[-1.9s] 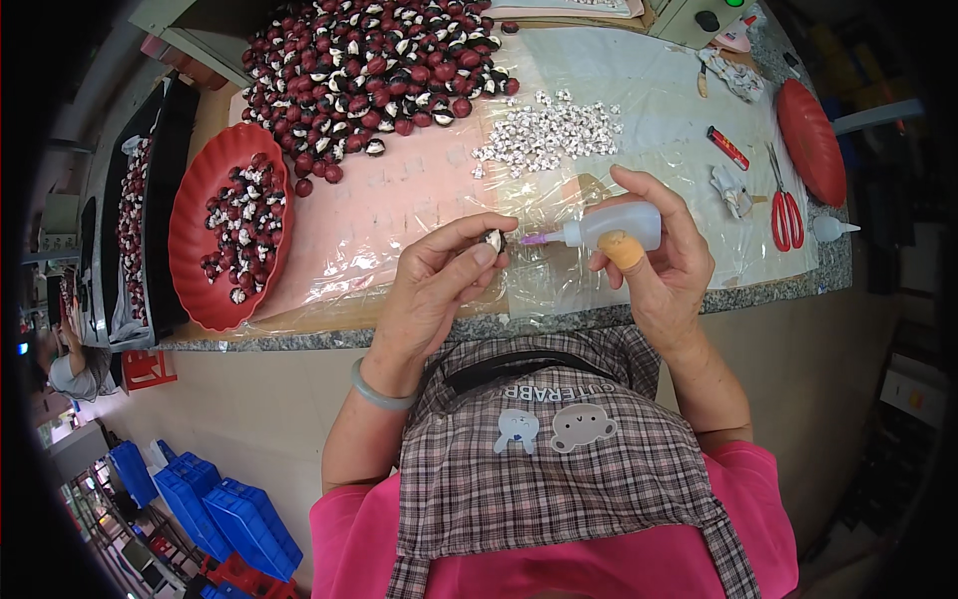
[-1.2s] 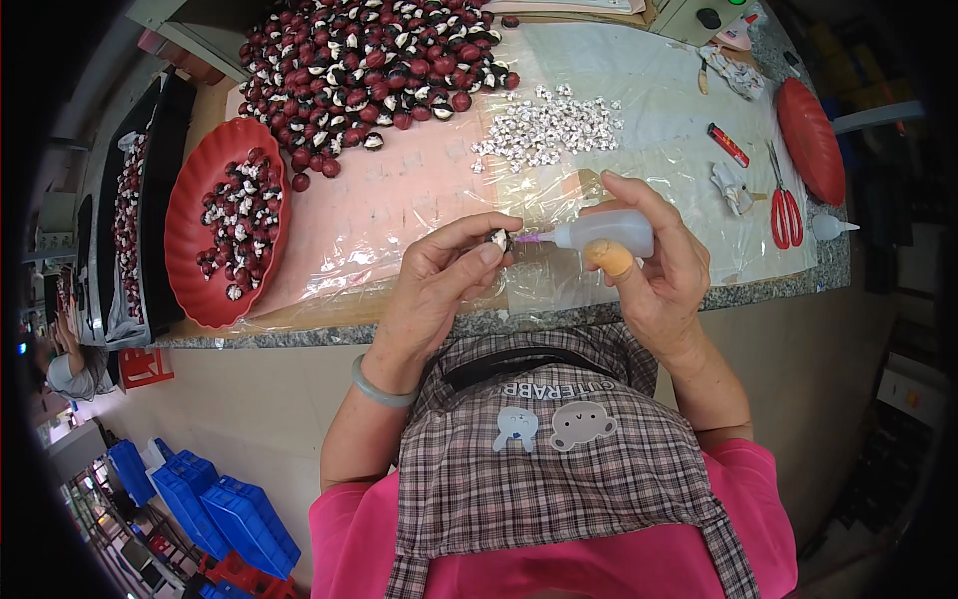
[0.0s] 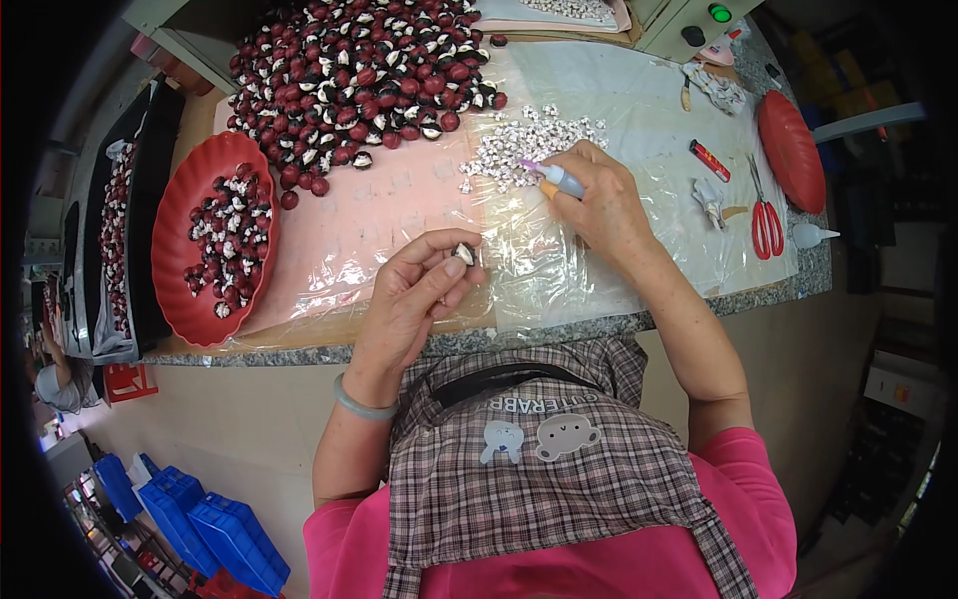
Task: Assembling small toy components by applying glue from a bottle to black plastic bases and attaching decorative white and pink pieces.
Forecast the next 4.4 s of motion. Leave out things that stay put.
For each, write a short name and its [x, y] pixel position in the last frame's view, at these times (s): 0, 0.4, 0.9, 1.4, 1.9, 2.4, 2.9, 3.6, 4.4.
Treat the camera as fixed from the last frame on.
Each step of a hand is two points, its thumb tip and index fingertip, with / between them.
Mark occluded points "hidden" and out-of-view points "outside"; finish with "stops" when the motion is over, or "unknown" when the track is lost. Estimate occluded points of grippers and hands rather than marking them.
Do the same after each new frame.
translucent glue bottle with purple nozzle: [563, 180] [590, 184] [585, 208] [566, 252] [555, 268] [546, 273] [587, 262] [589, 266] [592, 247]
round black, red and white toy base: [464, 255] [464, 253] [467, 256] [488, 264] [495, 268] [488, 266] hidden hidden hidden
left hand: [458, 259]/[473, 238] [459, 260]/[475, 233] [470, 266]/[478, 230] [481, 269]/[497, 238] [490, 278]/[502, 251] [486, 278]/[493, 254] [247, 215]/[244, 189] [343, 180]/[349, 161] [458, 255]/[466, 223]
right hand: [559, 191]/[555, 168] [571, 198]/[568, 178] [556, 223]/[554, 211] [531, 272]/[525, 255] [524, 277]/[525, 259] [513, 281]/[512, 261] [546, 270]/[546, 241] [552, 275]/[551, 250] [582, 257]/[573, 228]

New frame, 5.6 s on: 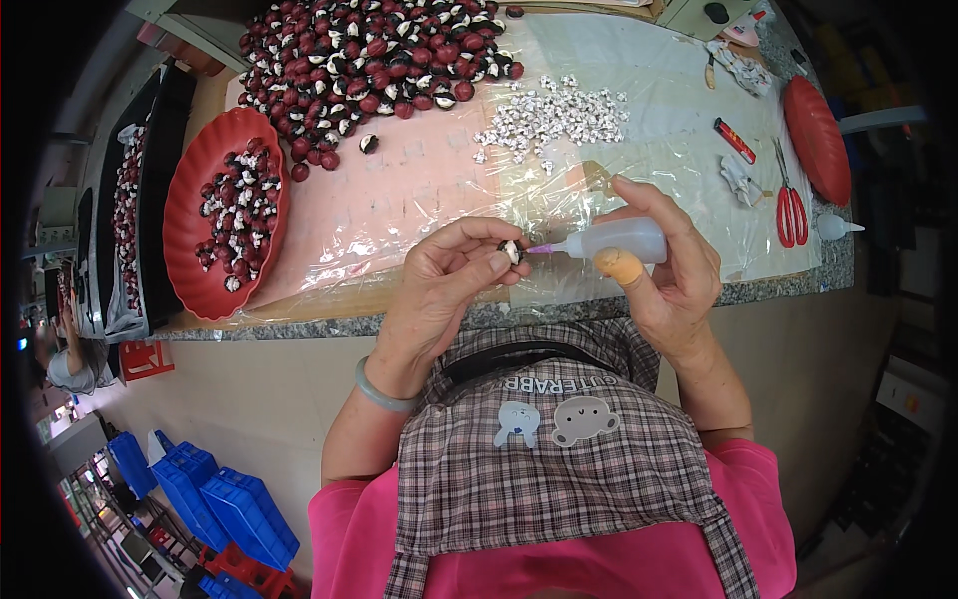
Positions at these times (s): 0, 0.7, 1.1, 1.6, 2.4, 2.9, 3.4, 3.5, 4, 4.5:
translucent glue bottle with purple nozzle: [617, 241] [620, 240] [618, 182] [569, 164] [600, 225] [589, 243] [583, 253] [583, 257] [595, 235] [609, 230]
round black, red and white toy base: [510, 252] [507, 250] [491, 245] [485, 246] [512, 243] [518, 248] [519, 254] [518, 255] [360, 202] hidden
small white and pink decorative piece: hidden hidden hidden hidden [541, 240] [533, 248] [526, 255] [524, 257] hidden hidden
left hand: [503, 254]/[514, 231] [497, 254]/[510, 229] [479, 252]/[495, 223] [475, 255]/[491, 226] [504, 253]/[513, 223] [511, 258]/[518, 227] [517, 265]/[524, 235] [515, 266]/[522, 236] [383, 194]/[391, 166] [395, 165]/[391, 141]
right hand: [594, 255]/[619, 184] [602, 251]/[622, 192] [604, 194]/[605, 153] [564, 172]/[552, 148] [558, 246]/[547, 226] [553, 258]/[545, 237] [550, 263]/[546, 246] [544, 264]/[545, 247] [549, 253]/[552, 218] [576, 243]/[586, 201]

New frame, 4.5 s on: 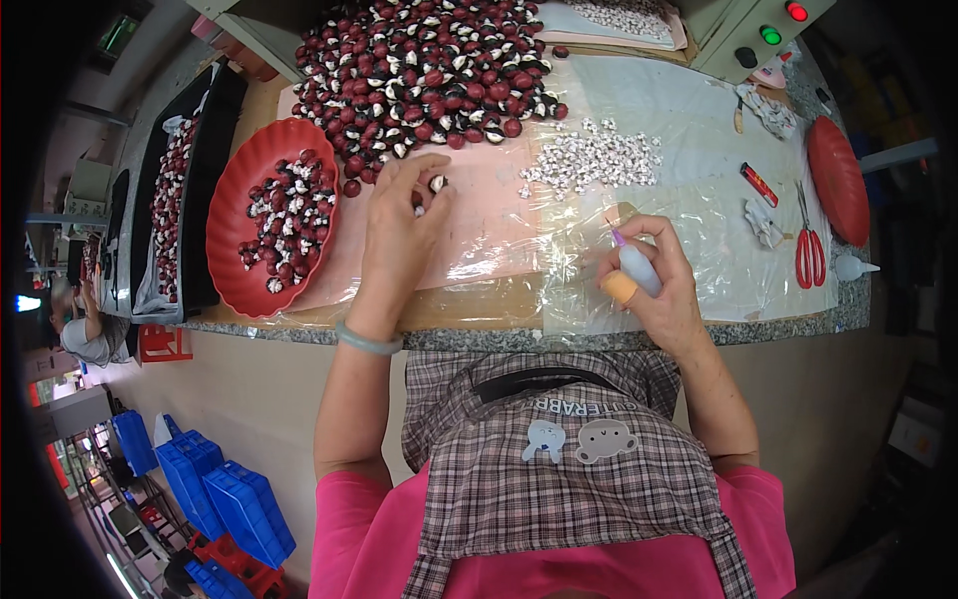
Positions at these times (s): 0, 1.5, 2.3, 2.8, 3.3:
translucent glue bottle with purple nozzle: [638, 268] [649, 270] [642, 280] [690, 222] [647, 183]
round black, red and white toy base: [437, 184] [542, 277] [546, 278] [536, 273] [539, 270]
left hand: [445, 193]/[443, 169] [537, 284]/[547, 257] [540, 284]/[552, 258] [529, 280]/[545, 253] [531, 275]/[547, 252]
right hand: [607, 278]/[618, 240] [641, 278]/[660, 214] [618, 296]/[644, 232] [677, 239]/[685, 205] [637, 191]/[642, 172]

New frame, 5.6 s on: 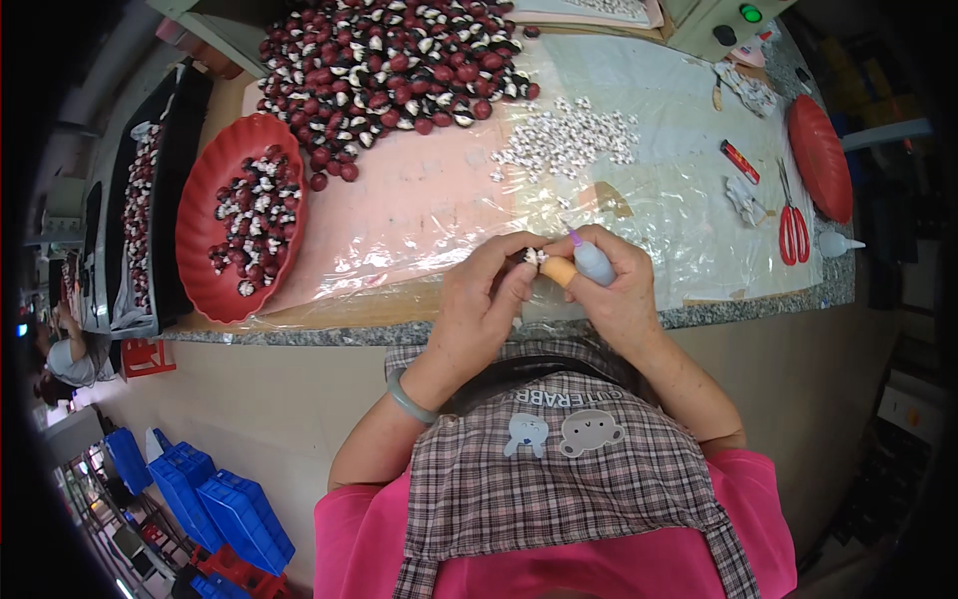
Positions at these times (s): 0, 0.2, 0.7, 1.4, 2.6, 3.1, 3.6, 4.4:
translucent glue bottle with purple nozzle: [591, 262] [616, 244] [612, 254] [585, 228] [632, 242] [624, 248] [622, 253] [590, 206]
round black, red and white toy base: [528, 259] [436, 239] hidden hidden hidden hidden hidden hidden
round black, red and white toy base: hidden hidden hidden [497, 221] [515, 259] [516, 261] [519, 261] [497, 253]
left hand: [524, 268]/[533, 243] [441, 199]/[455, 198] [397, 104]/[386, 82] [481, 217]/[498, 214] [507, 261]/[516, 239] [510, 261]/[519, 243] [512, 261]/[522, 244] [490, 261]/[506, 233]
right hand: [550, 265]/[553, 251] [574, 253]/[569, 227] [575, 260]/[571, 239] [541, 234]/[537, 205] [631, 244]/[638, 190] [618, 253]/[628, 193] [603, 266]/[620, 205] [579, 213]/[577, 187]

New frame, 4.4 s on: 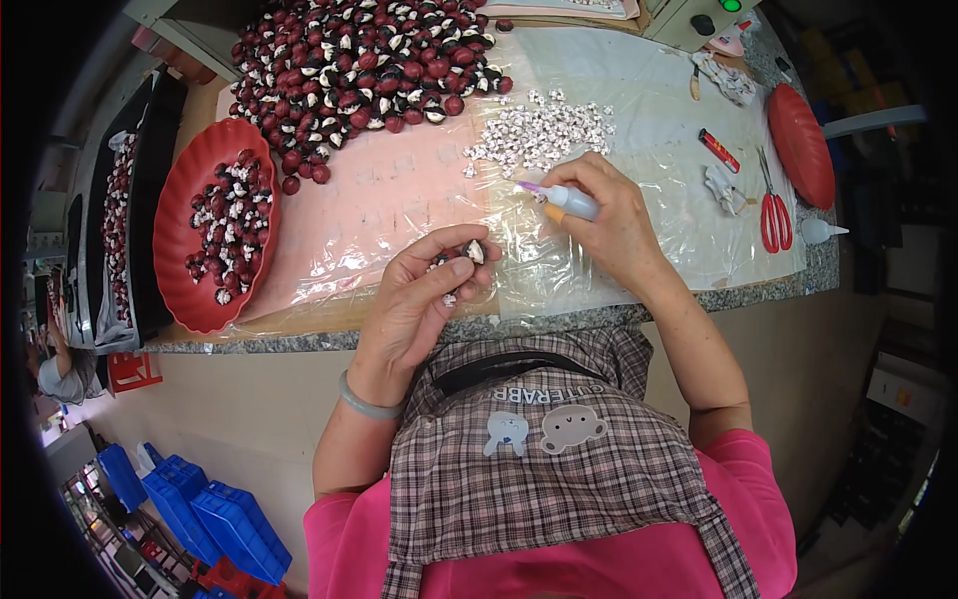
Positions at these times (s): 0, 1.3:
translucent glue bottle with purple nozzle: [569, 201] [571, 244]
round black, red and white toy base: [474, 252] [504, 258]
left hand: [468, 260]/[483, 231] [501, 268]/[514, 240]
right hand: [558, 208]/[555, 182] [530, 256]/[533, 248]

